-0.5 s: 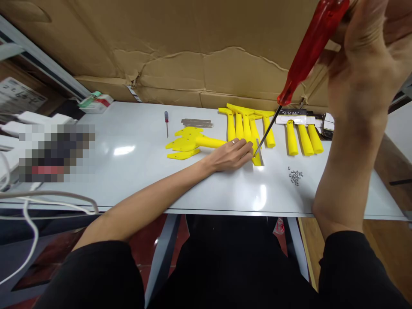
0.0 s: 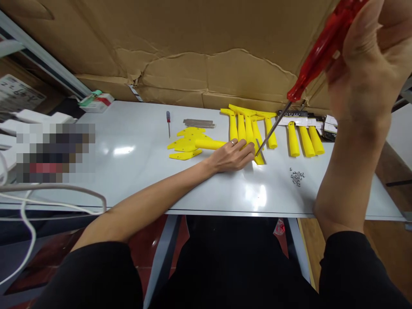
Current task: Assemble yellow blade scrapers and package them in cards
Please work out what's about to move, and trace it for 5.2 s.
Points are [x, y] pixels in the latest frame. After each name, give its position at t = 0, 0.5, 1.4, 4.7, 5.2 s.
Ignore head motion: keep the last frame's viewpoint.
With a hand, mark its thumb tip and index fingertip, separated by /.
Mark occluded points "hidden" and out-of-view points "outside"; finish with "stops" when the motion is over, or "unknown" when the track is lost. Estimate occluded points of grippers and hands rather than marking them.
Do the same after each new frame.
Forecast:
large red-handled screwdriver: [293, 96] [293, 97] [292, 98] [357, 83] [323, 91]
yellow blade scraper: [230, 147] [230, 147] [230, 149] [246, 138] [234, 159]
left hand: [252, 153]/[249, 155] [251, 151]/[249, 153] [251, 153]/[247, 156] [258, 151]/[253, 144] [254, 169]/[256, 169]

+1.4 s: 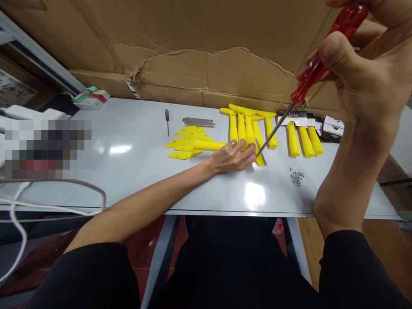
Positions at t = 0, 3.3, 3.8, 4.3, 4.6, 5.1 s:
large red-handled screwdriver: [298, 96] [360, 83] [326, 91] [321, 90] [316, 92] [318, 91]
yellow blade scraper: [230, 149] [247, 137] [235, 158] stops
left hand: [251, 152]/[248, 155] [260, 150]/[254, 143] [255, 168]/[257, 169] [254, 166]/[257, 166] [255, 164]/[256, 165] [253, 164]/[261, 162]
right hand: [323, 46]/outside outside [375, 28]/[365, 22] [364, 31]/[353, 29] [359, 30]/[349, 30] [363, 22]/[350, 25]

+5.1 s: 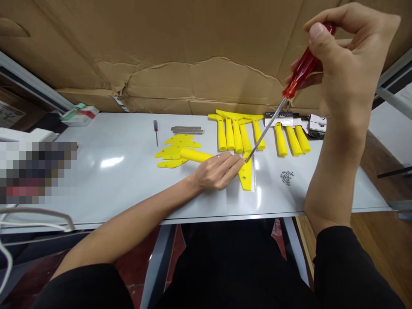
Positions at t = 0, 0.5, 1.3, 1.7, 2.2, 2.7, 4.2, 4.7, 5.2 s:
large red-handled screwdriver: [288, 94] [296, 110] [304, 124] [308, 115] [317, 95] [304, 97] [270, 107] stops
yellow blade scraper: [219, 161] [220, 161] [219, 163] [217, 161] [222, 159] [219, 169] stops
left hand: [238, 167]/[246, 165] [238, 161]/[246, 160] [236, 161]/[241, 160] [236, 160]/[237, 159] [241, 163]/[232, 161] [244, 168]/[235, 163] [248, 171]/[238, 162] [251, 170]/[241, 164] [250, 172]/[243, 163]

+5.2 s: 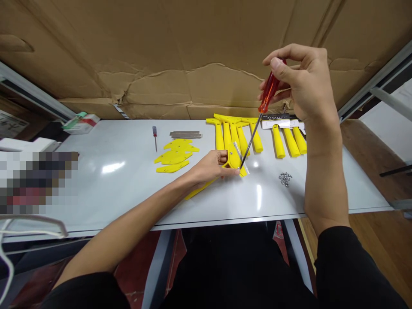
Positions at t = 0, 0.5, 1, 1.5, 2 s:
large red-handled screwdriver: [262, 112] [261, 112] [300, 91] [280, 99] [273, 100]
yellow blade scraper: [218, 173] [218, 174] [226, 168] [219, 171] [216, 168]
left hand: [247, 174]/[240, 166] [246, 177]/[239, 168] [247, 178]/[241, 171] [234, 183]/[240, 181] [235, 178]/[240, 180]
right hand: [269, 58]/[263, 65] [266, 58]/[262, 65] [326, 29]/[314, 34] [298, 36]/[287, 42] [286, 39]/[280, 38]

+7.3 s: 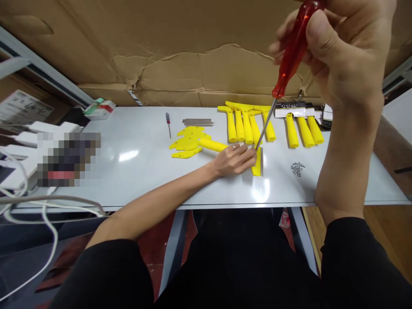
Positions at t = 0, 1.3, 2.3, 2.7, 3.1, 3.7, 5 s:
large red-handled screwdriver: [277, 93] [278, 94] [282, 53] [231, 113] [213, 137] [223, 156] [237, 150]
yellow blade scraper: [232, 152] [233, 152] [184, 117] [177, 115] [180, 116] [186, 118] [208, 95]
black and white packaging card: hidden hidden hidden [340, 114] [340, 114] [340, 114] [353, 102]
left hand: [255, 154]/[253, 157] [254, 154]/[253, 158] [205, 106]/[208, 101] [198, 98]/[194, 98] [201, 97]/[198, 99] [208, 107]/[204, 106] [209, 95]/[204, 101]
right hand: [311, 28]/outside [285, 41]/[279, 15] outside [224, 72]/[230, 68] [219, 144]/[205, 146] [216, 197]/[219, 177] [361, 97]/[357, 87]

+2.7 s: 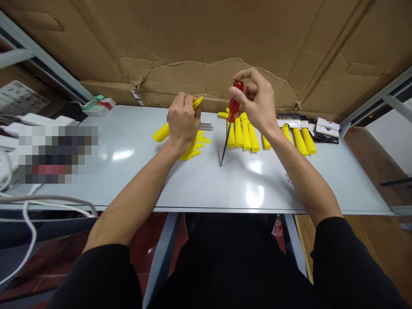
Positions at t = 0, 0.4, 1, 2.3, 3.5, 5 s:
large red-handled screwdriver: [231, 120] [212, 142] [220, 161] [235, 155] stops
yellow blade scraper: [179, 118] [181, 120] [188, 122] [211, 103] [235, 119] [236, 120]
black and white packaging card: [328, 128] [328, 128] [328, 128] [341, 119] [289, 122] [285, 123]
left hand: [201, 104]/[197, 103] [203, 104]/[200, 105] [210, 113]/[206, 112] [213, 103]/[207, 108] [220, 115]/[220, 118] [225, 120]/[222, 123]
right hand: [229, 84]/[233, 81] [218, 149]/[206, 150] [211, 202]/[215, 182] [348, 115]/[345, 106] [307, 125]/[290, 116] [293, 131]/[290, 114]

